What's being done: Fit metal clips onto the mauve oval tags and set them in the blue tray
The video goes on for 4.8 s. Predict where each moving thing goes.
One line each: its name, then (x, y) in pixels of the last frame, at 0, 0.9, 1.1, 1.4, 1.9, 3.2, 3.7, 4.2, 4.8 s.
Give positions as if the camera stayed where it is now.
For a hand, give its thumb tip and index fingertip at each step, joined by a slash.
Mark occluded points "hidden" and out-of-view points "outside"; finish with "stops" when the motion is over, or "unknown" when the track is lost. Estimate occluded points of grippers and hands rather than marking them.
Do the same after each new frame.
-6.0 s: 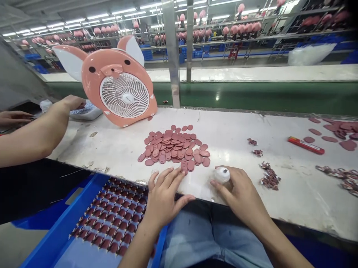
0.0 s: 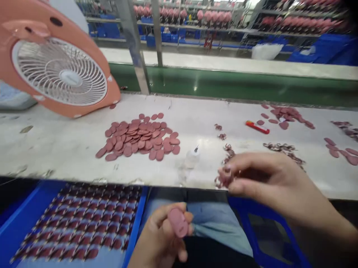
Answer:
mauve oval tag: hidden outside outside (158, 262) (149, 257) (138, 245) (136, 241) (129, 250) (119, 227)
small metal clip: (225, 177) outside outside outside outside hidden (131, 253) (117, 267) (102, 250)
right hand: (225, 178)/(224, 175) (193, 254)/(185, 260) (192, 252)/(179, 260) (193, 250)/(170, 257) outside unknown

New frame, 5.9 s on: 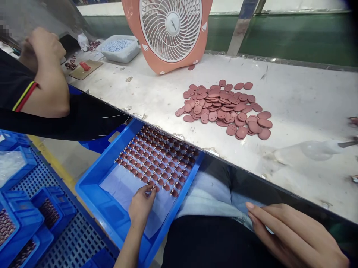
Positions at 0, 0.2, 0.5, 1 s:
small metal clip: (149, 191) (149, 192) (150, 181) (150, 181)
left hand: (155, 188)/(151, 188) (156, 188)/(152, 187) (156, 186)/(153, 185) (249, 135)/(244, 128)
right hand: (254, 211)/(250, 211) (258, 207)/(253, 204) (279, 199)/(278, 195) (282, 151)/(286, 142)

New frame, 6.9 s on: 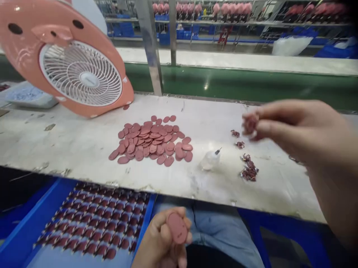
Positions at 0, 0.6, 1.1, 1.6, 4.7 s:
small metal clip: (250, 125) outside outside outside outside
right hand: (246, 123)/(239, 122) outside outside outside outside

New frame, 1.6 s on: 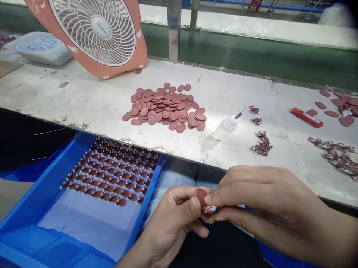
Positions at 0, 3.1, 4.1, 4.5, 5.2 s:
mauve oval tag: (201, 200) (182, 197) (170, 194) (142, 188) (119, 208)
small metal clip: (210, 210) (196, 217) (173, 200) (129, 205) (114, 217)
left hand: (202, 199)/(213, 202) (194, 205)/(204, 213) (169, 184)/(193, 190) (164, 200)/(157, 200) (124, 211)/(123, 211)
right hand: (220, 212)/(206, 211) (208, 221)/(193, 214) (191, 200)/(181, 196) (165, 199)/(156, 194) (183, 199)/(176, 198)

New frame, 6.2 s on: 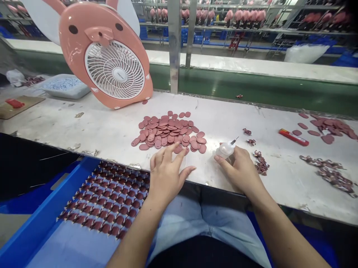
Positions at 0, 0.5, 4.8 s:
clear glue bottle with needle tip: (225, 151) (229, 193) (227, 166)
right hand: (215, 156)/(220, 148) (215, 199)/(214, 195) (239, 175)/(230, 152)

